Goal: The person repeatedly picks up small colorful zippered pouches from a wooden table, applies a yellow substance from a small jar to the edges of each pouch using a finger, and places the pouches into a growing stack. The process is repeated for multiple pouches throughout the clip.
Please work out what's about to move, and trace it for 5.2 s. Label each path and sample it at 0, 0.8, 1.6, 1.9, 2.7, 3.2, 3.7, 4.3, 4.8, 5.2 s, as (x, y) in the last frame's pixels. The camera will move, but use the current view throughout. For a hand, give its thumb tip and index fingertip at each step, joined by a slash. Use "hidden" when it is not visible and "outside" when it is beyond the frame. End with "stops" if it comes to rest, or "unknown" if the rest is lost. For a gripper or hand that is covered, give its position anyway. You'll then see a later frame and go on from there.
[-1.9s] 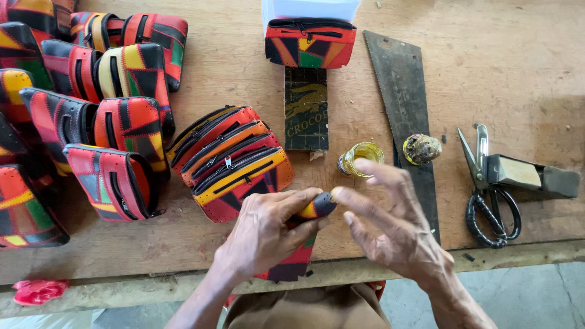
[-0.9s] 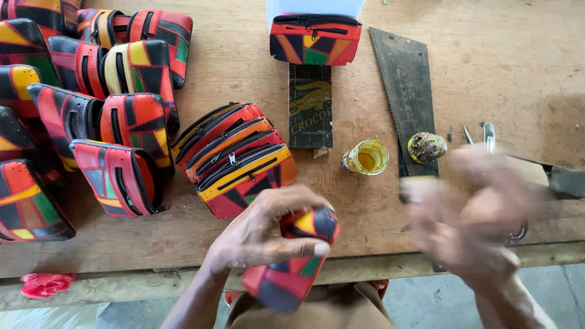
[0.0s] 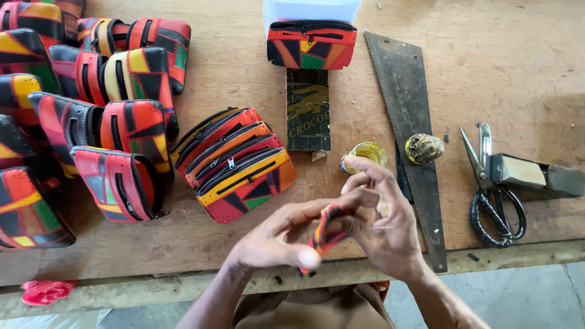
patchwork zippered pouch with red top band: (324, 238) (292, 204) (291, 206) (292, 208) (304, 232) (301, 239) (302, 205) (299, 196) (300, 204) (296, 203)
left hand: (307, 261)/(347, 207) (320, 211)/(307, 182) (324, 210)/(314, 181) (323, 214)/(314, 183) (333, 251)/(324, 226) (324, 258)/(331, 227) (255, 216)/(289, 155) (326, 217)/(321, 167) (327, 211)/(314, 183) (324, 209)/(314, 177)
right hand: (332, 223)/(352, 161) (376, 192)/(373, 163) (349, 223)/(340, 194) (355, 221)/(341, 194) (359, 206)/(338, 202) (374, 206)/(348, 198) (345, 221)/(386, 155) (365, 215)/(381, 155) (358, 191)/(360, 160) (393, 185)/(412, 154)

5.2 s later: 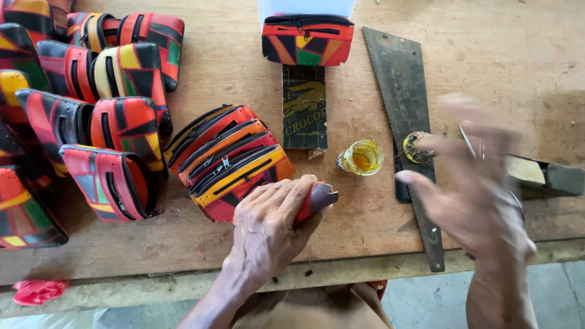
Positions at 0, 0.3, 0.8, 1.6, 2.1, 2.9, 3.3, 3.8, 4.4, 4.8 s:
patchwork zippered pouch with red top band: (294, 203) (286, 200) (284, 202) (307, 248) (306, 256) (303, 215) (310, 246) (295, 225) (300, 211) (302, 205)
left hand: (322, 209)/(313, 176) (316, 207)/(311, 175) (313, 210)/(311, 176) (329, 281)/(329, 245) (324, 292)/(335, 252) (330, 238)/(318, 184) (317, 267)/(324, 182) (314, 222)/(312, 181) (317, 210)/(307, 183) (320, 208)/(312, 181)
right hand: (393, 185)/(413, 154) (350, 247)/(349, 197) (349, 228)/(346, 195) (371, 214)/(344, 230) (373, 231)/(346, 244) (338, 231)/(373, 161) (348, 217)/(382, 156) (376, 199)/(374, 161) (377, 195)/(375, 163) (365, 238)/(369, 185)

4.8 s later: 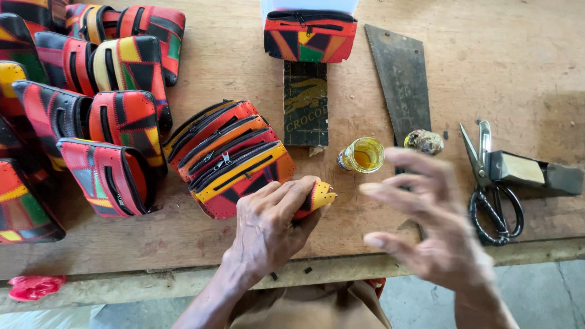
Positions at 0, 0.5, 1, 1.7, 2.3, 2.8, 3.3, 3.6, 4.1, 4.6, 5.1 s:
patchwork zippered pouch with red top band: (303, 205) (307, 203) (306, 212) (287, 266) (301, 221) (321, 183) (328, 173) (325, 74) (336, 47) (319, 48) (319, 48)
left hand: (321, 208)/(314, 181) (316, 211)/(317, 180) (322, 224)/(323, 190) (321, 265)/(329, 224) (328, 209)/(307, 162) (299, 177)/(268, 130) (315, 196)/(304, 154) (274, 91)/(281, 58) (314, 41)/(335, 22) (310, 25)/outside (284, 160)/(295, 132)
right hand: (367, 238)/(372, 185) (352, 221)/(351, 190) (355, 228)/(351, 195) (361, 210)/(338, 215) (399, 212)/(467, 157) (355, 193)/(376, 138) (365, 202)/(399, 139) (405, 188)/(450, 135) (448, 193)/(486, 157) (449, 191)/(490, 162) (401, 193)/(429, 148)

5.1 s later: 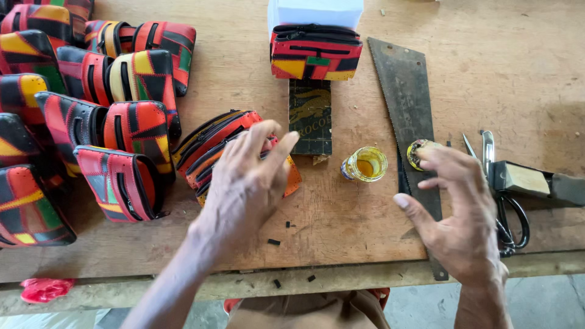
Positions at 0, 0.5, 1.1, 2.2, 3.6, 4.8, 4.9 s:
patchwork zippered pouch with yellow top band: (256, 187) (257, 188) (312, 210) (306, 188) (302, 199) (303, 237) (303, 239)
left hand: (281, 166)/(290, 139) (269, 186)/(278, 167) (329, 225)/(311, 164) (321, 199)/(317, 171) (311, 203)/(315, 173) (314, 242)/(330, 200) (318, 245)/(330, 203)
right hand: (395, 198)/(420, 154) (347, 213)/(381, 158) (342, 214)/(368, 167) (357, 201)/(360, 171) (346, 230)/(345, 192) (364, 213)/(342, 214) (376, 203)/(346, 214)

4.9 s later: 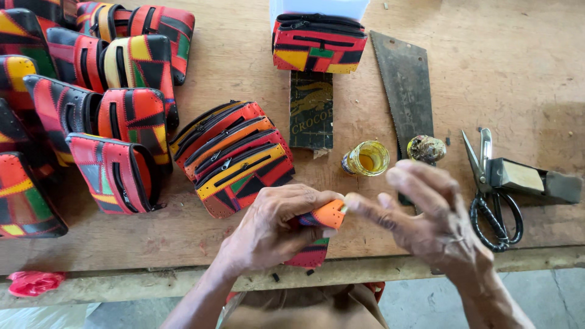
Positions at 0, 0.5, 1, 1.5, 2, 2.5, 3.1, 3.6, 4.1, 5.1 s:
patchwork zippered pouch with yellow top band: (313, 230) (308, 248) (312, 214) (332, 219) (312, 212) (308, 199) (297, 194) (297, 194) (296, 195) (311, 228)
left hand: (325, 237)/(339, 195) (328, 253)/(338, 211) (330, 224)/(324, 180) (317, 247)/(337, 189) (333, 227)/(327, 201) (333, 211)/(317, 186) (327, 205)/(318, 184) (325, 206)/(316, 179) (325, 210)/(316, 183) (334, 248)/(324, 233)
right hand: (381, 196)/(353, 206) (388, 194)/(356, 211) (378, 217)/(435, 157) (347, 213)/(380, 152) (383, 188)/(385, 153) (363, 187)/(364, 157) (367, 230)/(368, 190) (352, 225)/(348, 190) (347, 226)/(348, 192) (363, 201)/(340, 202)

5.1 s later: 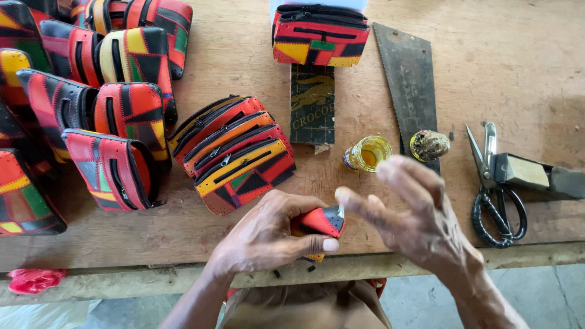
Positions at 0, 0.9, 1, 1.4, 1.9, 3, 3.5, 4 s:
patchwork zippered pouch with yellow top band: (313, 230) (311, 238) (309, 241) (304, 247) (306, 213) (330, 167) (307, 193) (304, 217)
left hand: (337, 252)/(325, 235) (330, 261)/(316, 245) (329, 262)/(319, 248) (317, 264)/(328, 252) (274, 208)/(322, 196) (402, 270)/(423, 210) (346, 213)/(330, 169) (347, 243)/(325, 186)
right hand: (366, 201)/(342, 204) (371, 214)/(340, 223) (371, 210)/(339, 221) (364, 216)/(335, 226) (421, 215)/(516, 179) (389, 190)/(434, 147) (394, 193)/(395, 162) (372, 185)/(370, 157)

